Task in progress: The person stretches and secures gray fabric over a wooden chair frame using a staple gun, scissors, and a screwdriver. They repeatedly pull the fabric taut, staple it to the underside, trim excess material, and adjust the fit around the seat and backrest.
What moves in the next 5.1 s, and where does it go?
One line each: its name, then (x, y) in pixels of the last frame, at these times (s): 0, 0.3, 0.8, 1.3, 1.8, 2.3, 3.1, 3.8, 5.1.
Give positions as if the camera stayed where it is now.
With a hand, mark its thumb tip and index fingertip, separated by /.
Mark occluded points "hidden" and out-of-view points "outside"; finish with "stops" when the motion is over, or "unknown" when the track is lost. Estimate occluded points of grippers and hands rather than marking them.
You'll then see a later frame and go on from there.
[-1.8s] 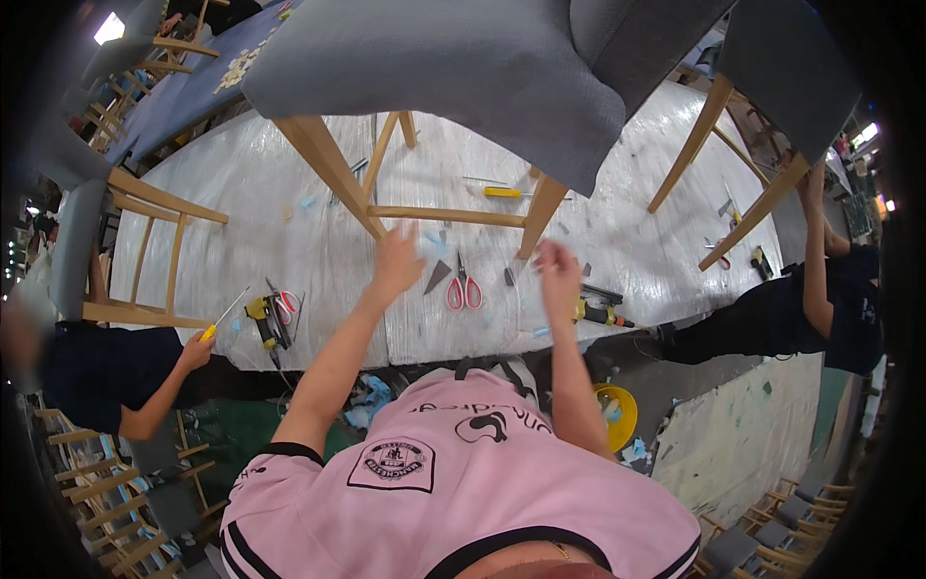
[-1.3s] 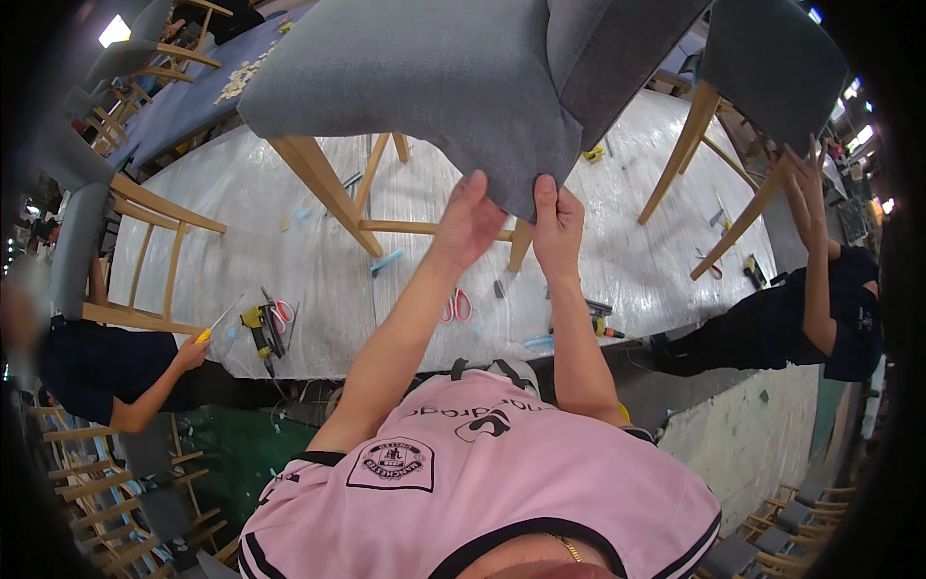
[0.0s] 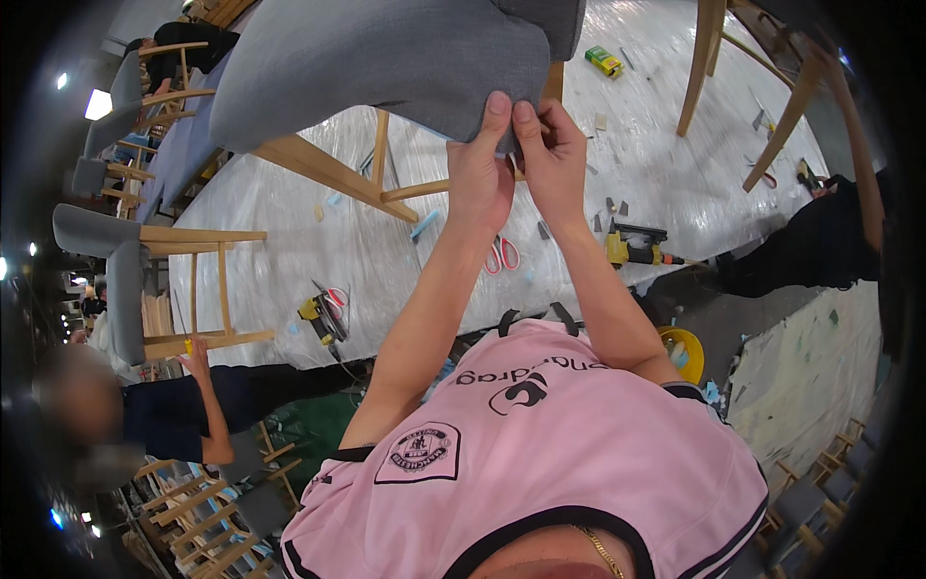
wooden chair with gray fabric cover: (398, 61) (384, 62) (381, 60) (343, 68) (345, 65) (363, 67) (372, 94) (361, 84) (358, 67)
left hand: (490, 95)/(497, 89) (483, 101)/(499, 107) (480, 101)/(500, 98) (479, 12)/outside (477, 17)/outside (484, 1)/outside (533, 73)/outside (521, 67)/outside outside
right hand: (517, 101)/(519, 133) (518, 116)/(497, 134) (484, 125)/(489, 154) (452, 130)/(475, 171) (451, 128)/(473, 168) (469, 132)/(477, 160) (510, 124)/(534, 156) (525, 110)/(542, 132) (544, 107)/(546, 112)

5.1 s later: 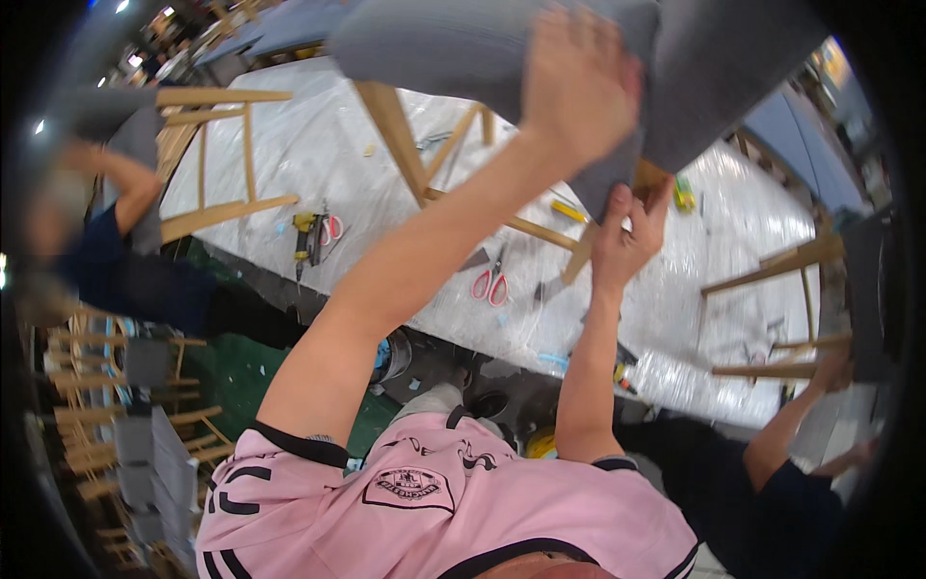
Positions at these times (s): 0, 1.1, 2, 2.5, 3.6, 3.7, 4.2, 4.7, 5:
wooden chair with gray fabric cover: (499, 58) (526, 57) (535, 89) (539, 77) (526, 91) (522, 94) (567, 107) (577, 122) (578, 113)
left hand: (641, 72)/(607, 27) (598, 175)/(605, 161) (602, 179)/(603, 172) (602, 171)/(603, 168) (481, 133)/(569, 129) (532, 168)/(564, 162) (641, 161)/(633, 43) (645, 159)/(652, 33) (619, 175)/(652, 46)
right hand: (620, 189)/(618, 194) (623, 199)/(622, 204) (618, 198)/(594, 201) (611, 195)/(589, 201) (579, 205)/(594, 229) (578, 205)/(595, 230) (595, 195)/(590, 215) (595, 187)/(583, 204) (595, 186)/(589, 200)

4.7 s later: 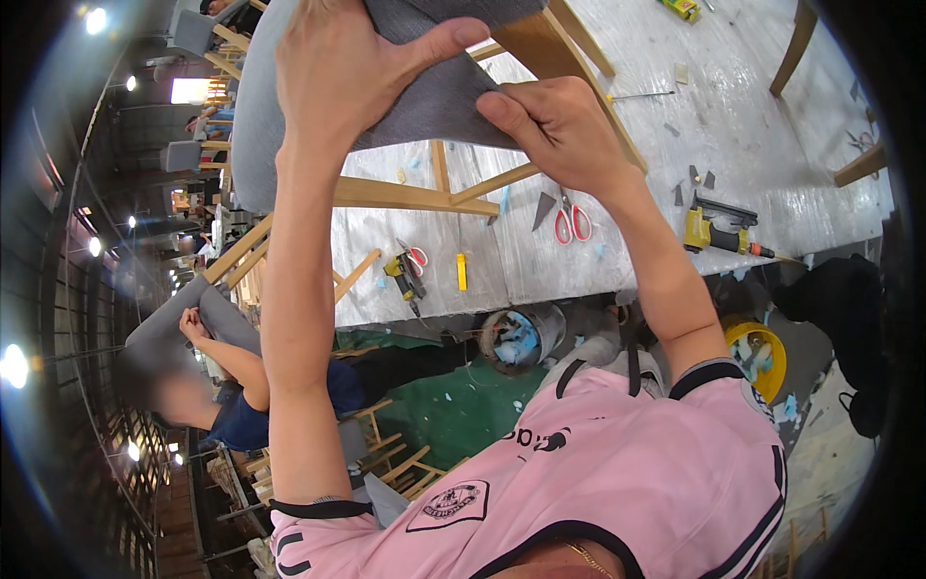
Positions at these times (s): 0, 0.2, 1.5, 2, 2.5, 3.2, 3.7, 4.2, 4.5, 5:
wooden chair with gray fabric cover: (383, 87) (379, 77) (368, 91) (356, 96) (375, 84) (364, 85) outside outside outside outside
left hand: (484, 34)/outside (483, 76)/outside (321, 24)/(285, 31) (474, 71)/outside (482, 67)/outside outside outside outside outside outside
right hand: (472, 114)/(506, 127) (479, 109)/(510, 117) (494, 91)/(542, 98) (494, 88)/(530, 91) (496, 84)/(526, 91) (506, 9)/(521, 15) outside outside (504, 38)/(494, 42) (721, 229)/(721, 253)

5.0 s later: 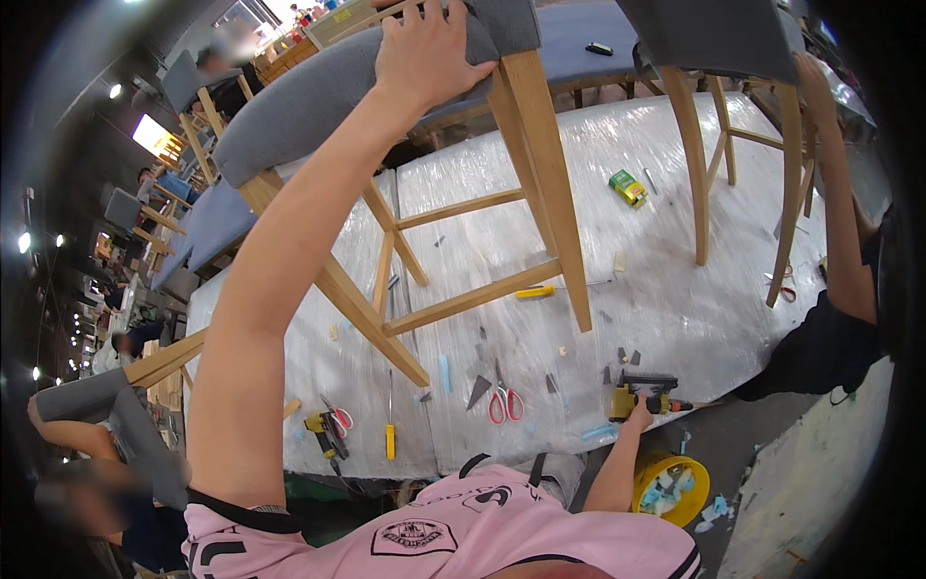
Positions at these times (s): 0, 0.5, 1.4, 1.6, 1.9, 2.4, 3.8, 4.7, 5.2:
wooden chair with gray fabric cover: (354, 90) (360, 87) (351, 94) (348, 97) (345, 103) (349, 117) (338, 140) (342, 115) (349, 135)
yellow pneumatic staple gun with orange coupling: (642, 398) (641, 382) (520, 158) (525, 167) (528, 167) (535, 178) (628, 395) stops
long screwdriver with yellow and black handle: (548, 291) (548, 291) (548, 291) (548, 291) (548, 291) (548, 291) (548, 291) (532, 384) (483, 298)
left hand: (489, 58)/(449, 13) (488, 64)/(453, 16) (483, 68)/(461, 23) (481, 76)/(458, 26) (481, 81)/(461, 27) (479, 84)/(469, 36) (444, 152)/(488, 59) (469, 118)/(464, 82) (483, 95)/(454, 94)
right hand: (641, 389)/(639, 407) (649, 376)/(646, 377) (500, 150)/(505, 128) (492, 161)/(498, 138) (494, 167)/(502, 141) (493, 183)/(515, 184) (554, 370)/(556, 375) (515, 401)/(535, 375) (482, 287)/(458, 309)

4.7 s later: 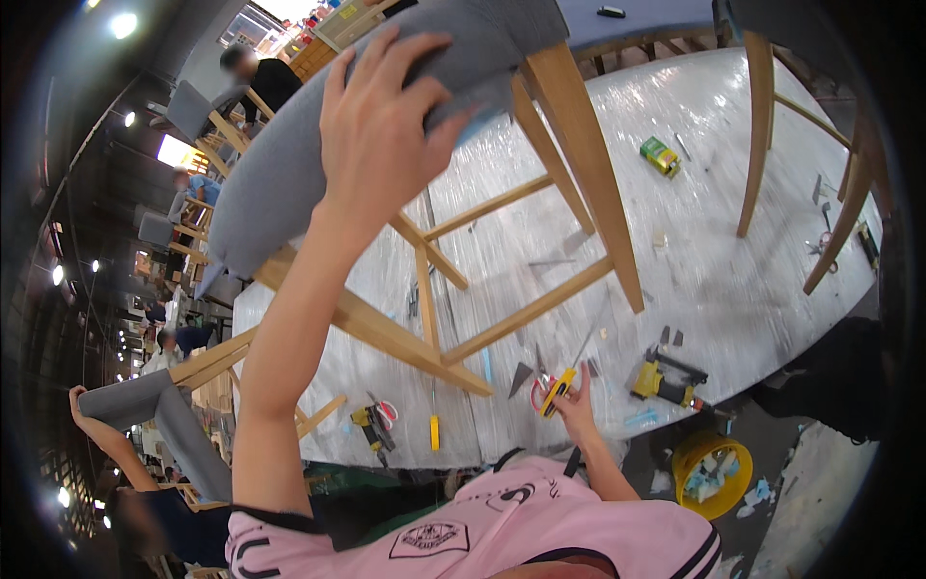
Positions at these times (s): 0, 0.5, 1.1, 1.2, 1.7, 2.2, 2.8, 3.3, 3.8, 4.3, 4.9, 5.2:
wooden chair with gray fabric cover: (326, 130) (337, 150) (329, 160) (330, 157) (388, 159) (384, 171) (387, 163) (371, 131) (360, 120) (367, 105) (359, 105) (356, 106)
long screwdriver with yellow and black handle: (569, 376) (506, 308) (447, 290) (445, 284) (419, 272) (453, 277) (671, 75) (661, 298) (717, 311) (555, 226) (558, 174) (556, 194)
left hand: (463, 110)/(451, 72) (472, 83)/(443, 86) (477, 107)/(455, 95) (480, 113)/(455, 99) (468, 151)/(446, 15) (477, 156)/(450, 8) (479, 159)/(443, 11) (429, 52)/(391, 15) (451, 71)/(403, 1) (296, 68)/(292, 98) (296, 55)/(306, 56) (293, 57)/(301, 63)
right hand: (555, 391)/(575, 362) (505, 285)/(484, 307) (448, 273)/(428, 292) (444, 267)/(421, 285) (430, 243)/(392, 260) (457, 256)/(431, 278) (826, 141)/(731, 134) (663, 270)/(650, 305) (700, 334)/(702, 301) (598, 247)/(581, 195) (603, 168)/(586, 154) (620, 173)/(571, 191)

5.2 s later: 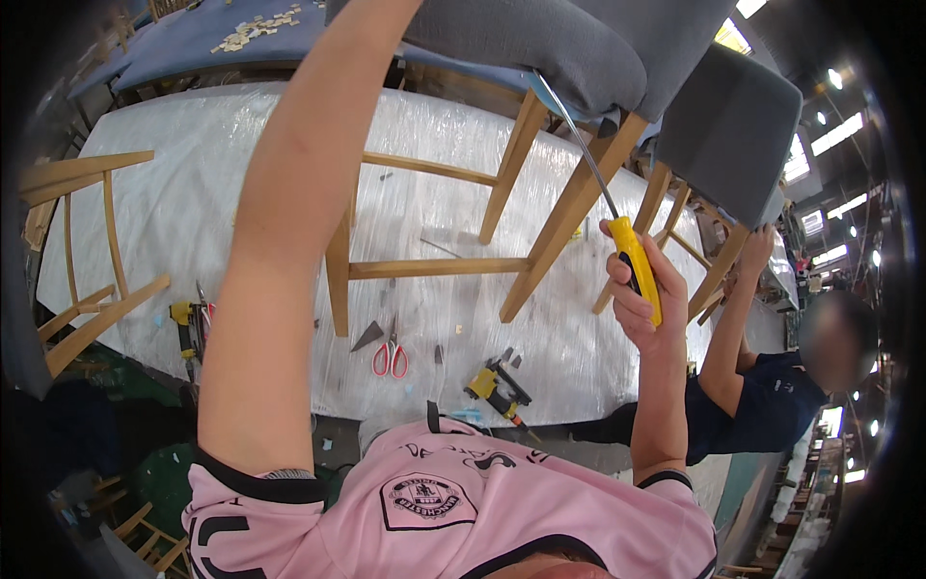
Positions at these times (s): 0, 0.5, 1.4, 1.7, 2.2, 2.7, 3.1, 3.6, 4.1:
wooden chair with gray fabric cover: (499, 32) (498, 34) (498, 39) (498, 41) (506, 47) (505, 42) (496, 50) (510, 56) (520, 65)
long screwdriver with yellow and black handle: (618, 221) (657, 198) (675, 169) (696, 139) (605, 284) (442, 352) stops
left hand: outside outside outside outside (531, 71)/outside (534, 81)/outside (553, 63)/(543, 11) (538, 54)/(538, 5) (564, 62)/(553, 6)
right hand: (651, 236)/(607, 222) (682, 218)/(652, 199) (690, 180)/(673, 171) (710, 163)/(695, 127) (610, 298)/(592, 277) (443, 310)/(436, 298) (503, 91)/(476, 103) (375, 247)/(362, 249) (585, 136)/(536, 164)

